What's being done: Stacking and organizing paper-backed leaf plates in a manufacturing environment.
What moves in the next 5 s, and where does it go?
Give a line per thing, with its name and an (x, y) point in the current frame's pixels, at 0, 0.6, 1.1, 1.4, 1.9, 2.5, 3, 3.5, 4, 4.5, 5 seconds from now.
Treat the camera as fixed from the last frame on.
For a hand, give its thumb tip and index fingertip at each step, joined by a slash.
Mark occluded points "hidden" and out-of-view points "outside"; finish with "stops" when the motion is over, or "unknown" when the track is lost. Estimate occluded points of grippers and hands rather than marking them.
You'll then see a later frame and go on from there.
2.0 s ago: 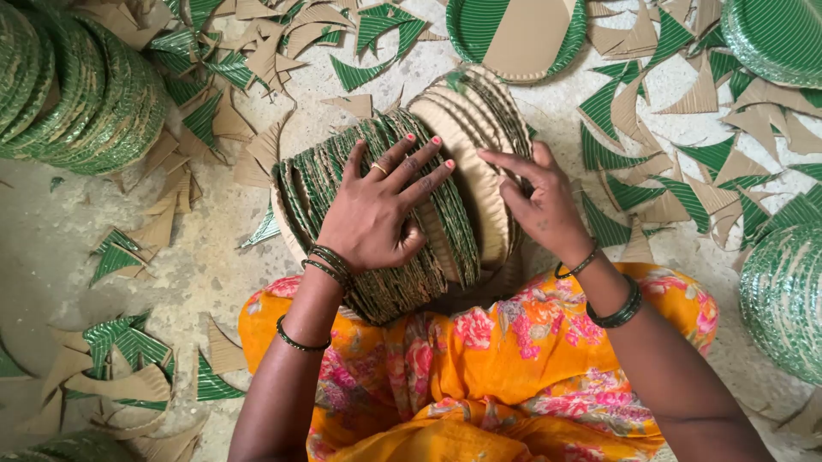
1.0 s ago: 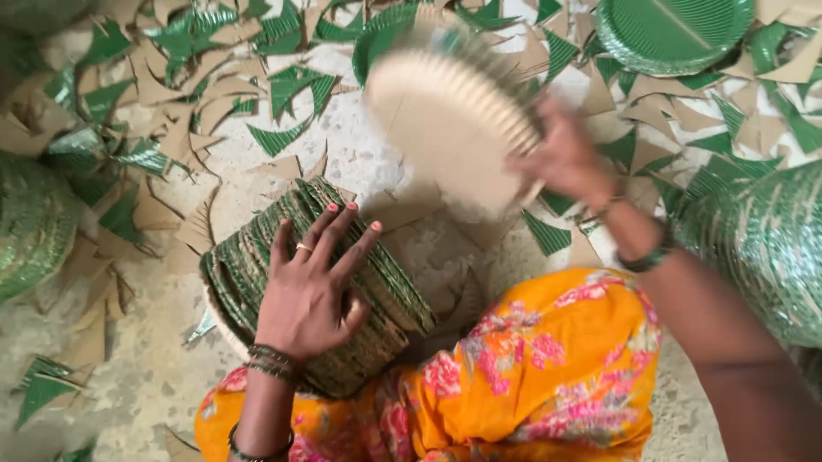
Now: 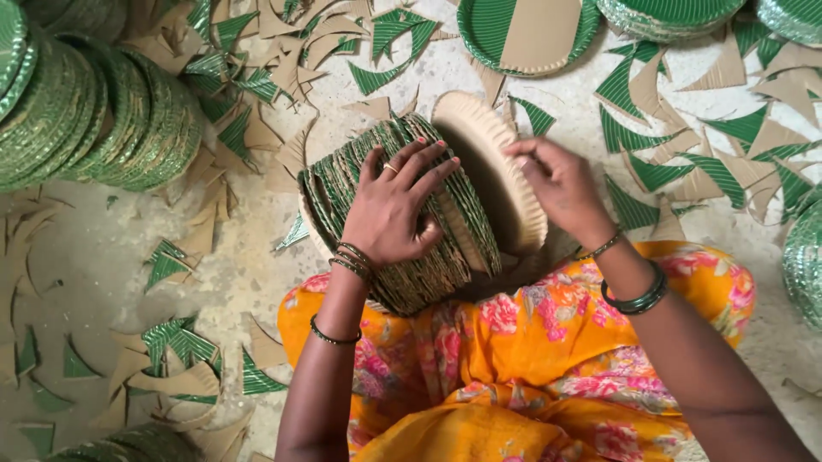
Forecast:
large bundle of green leaf plates: (396, 214) (384, 220) (385, 221) (383, 223) (380, 220) (377, 220) (378, 219) (376, 223) (374, 223) (371, 224) (380, 244)
small stack of green leaf plates: (495, 169) (479, 179) (466, 179) (473, 175) (459, 178) (451, 177) (468, 171) (461, 170) (455, 171) (462, 152) (527, 141)
left hand: (430, 225)/(452, 157) (420, 226)/(448, 158) (423, 229)/(449, 159) (425, 228)/(450, 157) (431, 225)/(451, 150) (437, 222)/(428, 172) (441, 211)/(427, 177) (440, 212)/(432, 180) (442, 208)/(437, 173) (445, 206)/(438, 181) (435, 213)/(421, 188)
right hand: (519, 164)/(506, 151) (513, 168)/(496, 143) (487, 189)/(476, 164) (508, 185)/(488, 162) (481, 202)/(474, 175) (471, 208)/(468, 172) (503, 184)/(486, 166) (500, 186)/(483, 160) (484, 199)/(473, 171) (477, 198)/(511, 137) (595, 161)/(606, 132)

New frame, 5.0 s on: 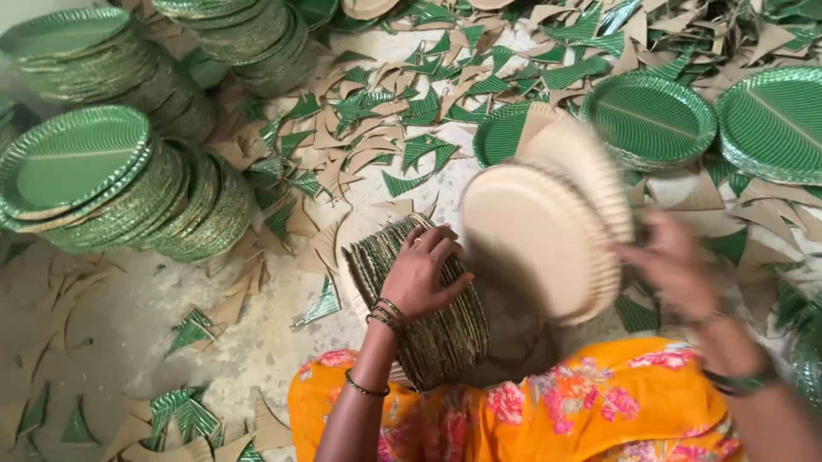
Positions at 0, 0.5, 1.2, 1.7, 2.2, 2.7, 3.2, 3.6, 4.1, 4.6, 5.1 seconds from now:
large bundle of green leaf plates: (417, 302) (430, 286) (430, 281) (428, 281) (421, 284) (421, 282) (416, 287) stops
small stack of green leaf plates: (550, 225) (750, 247) (737, 250) stops
left hand: (469, 278)/(458, 255) (478, 275)/(463, 250) (478, 264)/(476, 244) (475, 265)/(475, 234) (477, 267)/(473, 231) (479, 263)/(473, 228) (479, 263)/(473, 226) (472, 252)/(473, 218) (462, 237)/(473, 214) stops
right hand: (609, 246)/(618, 223) (710, 323)/(701, 284) (505, 267)/(501, 238) (498, 283)/(493, 253) (499, 279)/(496, 249) (512, 273)/(503, 248) (509, 273)/(501, 249) (509, 273)/(500, 249) (485, 290)/(482, 265) (484, 286)/(481, 269) (483, 284)/(481, 270)

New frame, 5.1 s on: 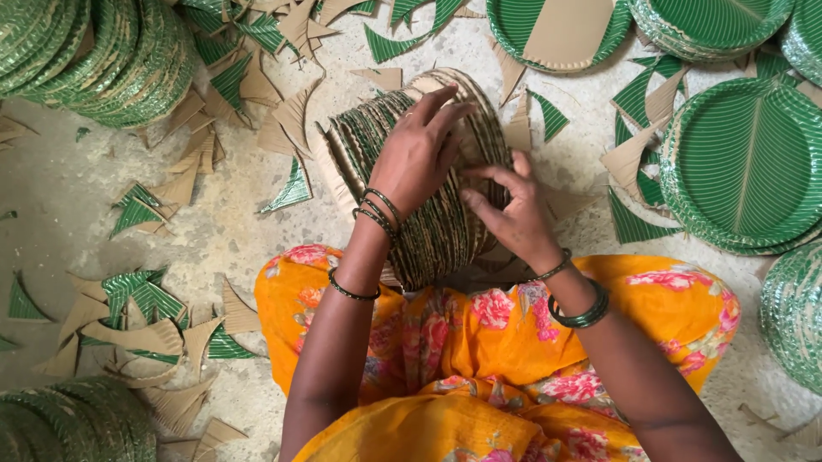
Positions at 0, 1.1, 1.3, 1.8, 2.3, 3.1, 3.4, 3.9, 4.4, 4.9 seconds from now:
large bundle of green leaf plates: (390, 193) (403, 195) (407, 193) (420, 188) (409, 190) (399, 194) (396, 191) (393, 195) (390, 197) (382, 198)
small stack of green leaf plates: (473, 154) (480, 136) (542, 101) (622, 76) stops
small stack of green leaf plates: hidden hidden hidden hidden (485, 159) (475, 163) (467, 160) (462, 159) (461, 162) (453, 165)
left hand: (456, 136)/(467, 102) (469, 149)/(474, 136) (465, 137)/(467, 128) (469, 140)/(483, 125) (456, 138)/(468, 115) (449, 145)/(460, 118) (442, 138)/(458, 117) (447, 132)/(449, 91) (448, 125)/(446, 90) (447, 123)/(447, 89)
right hand: (469, 191)/(468, 175) (475, 184)/(534, 114) (554, 144)/(635, 45) (549, 144)/(553, 115) (521, 166)/(508, 156) (503, 182)/(496, 159) (480, 189)/(483, 158) (482, 188)/(470, 157) (488, 190)/(478, 153) (459, 208)/(456, 178)

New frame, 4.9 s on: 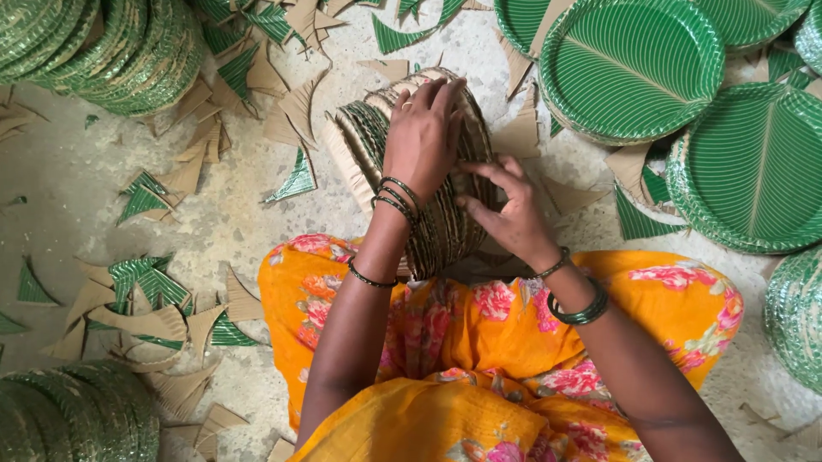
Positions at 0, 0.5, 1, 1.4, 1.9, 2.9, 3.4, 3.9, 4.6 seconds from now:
large bundle of green leaf plates: (389, 186) (387, 187) (386, 188) (380, 190) (395, 186) (396, 175) (392, 172) (372, 188) (371, 187)
small stack of green leaf plates: (462, 154) (461, 152) (461, 150) (453, 154) (492, 135) (706, 69) stops
left hand: (457, 112)/(457, 78) (457, 111)/(456, 77) (454, 112)/(457, 80) (448, 127)/(454, 79) (466, 133)/(463, 94) (436, 118)/(438, 91) (364, 115)/(307, 77) (389, 157)/(361, 125) (375, 161)/(356, 130)
right hand: (466, 198)/(464, 167) (469, 195)/(463, 170) (480, 187)/(470, 156) (464, 198)/(460, 162) (474, 182)/(535, 125) (597, 116)/(610, 73) (413, 215)/(432, 152) (439, 190)/(437, 156) (450, 178)/(438, 143)

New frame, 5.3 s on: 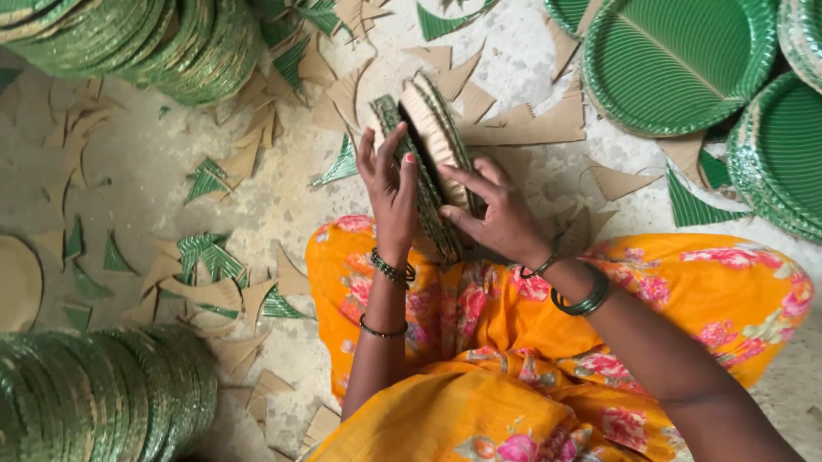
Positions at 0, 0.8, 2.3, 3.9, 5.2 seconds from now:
large bundle of green leaf plates: (411, 180) (427, 185) (417, 189) (442, 175) (411, 153)
small stack of green leaf plates: (441, 139) (457, 147) (454, 147) (467, 123) hidden
left hand: (411, 157)/(403, 130) (427, 166)/(419, 136) (421, 165)/(409, 138) (452, 200)/(455, 142) (372, 200)/(337, 186)
right hand: (448, 210)/(443, 166) (457, 213)/(462, 167) (477, 192)/(463, 163) (484, 188)/(514, 127) (475, 177)/(420, 158)

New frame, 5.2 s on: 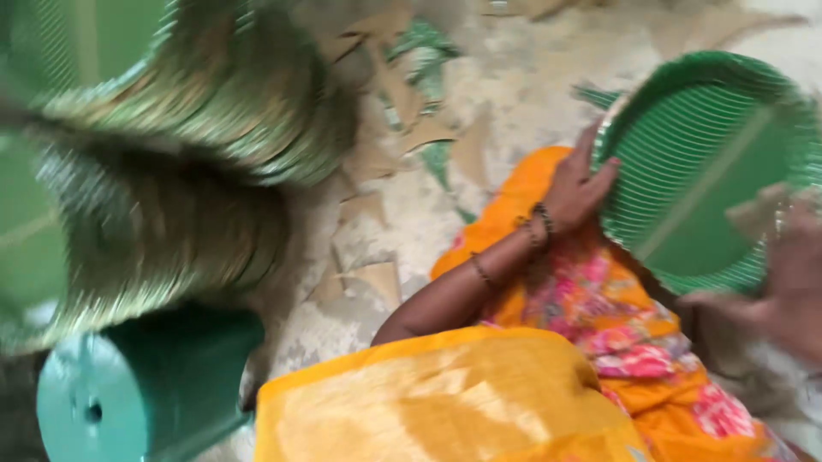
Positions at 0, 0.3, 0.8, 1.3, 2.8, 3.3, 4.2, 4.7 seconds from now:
large bundle of green leaf plates: (709, 173) (632, 117) (395, 19) (220, 24) hidden hidden hidden hidden
thick stack of green leaf plates: hidden hidden hidden hidden (418, 43) (800, 292) outside outside
left hand: (609, 164)/(594, 119) (495, 133)/(511, 111) (307, 208)/(319, 193) (238, 151)/(225, 137) (438, 136)/(309, 24) outside outside outside
right hand: (725, 249)/(727, 190) (654, 238)/(631, 202) (482, 121)/(430, 103) outside (419, 243)/(424, 204) outside outside outside

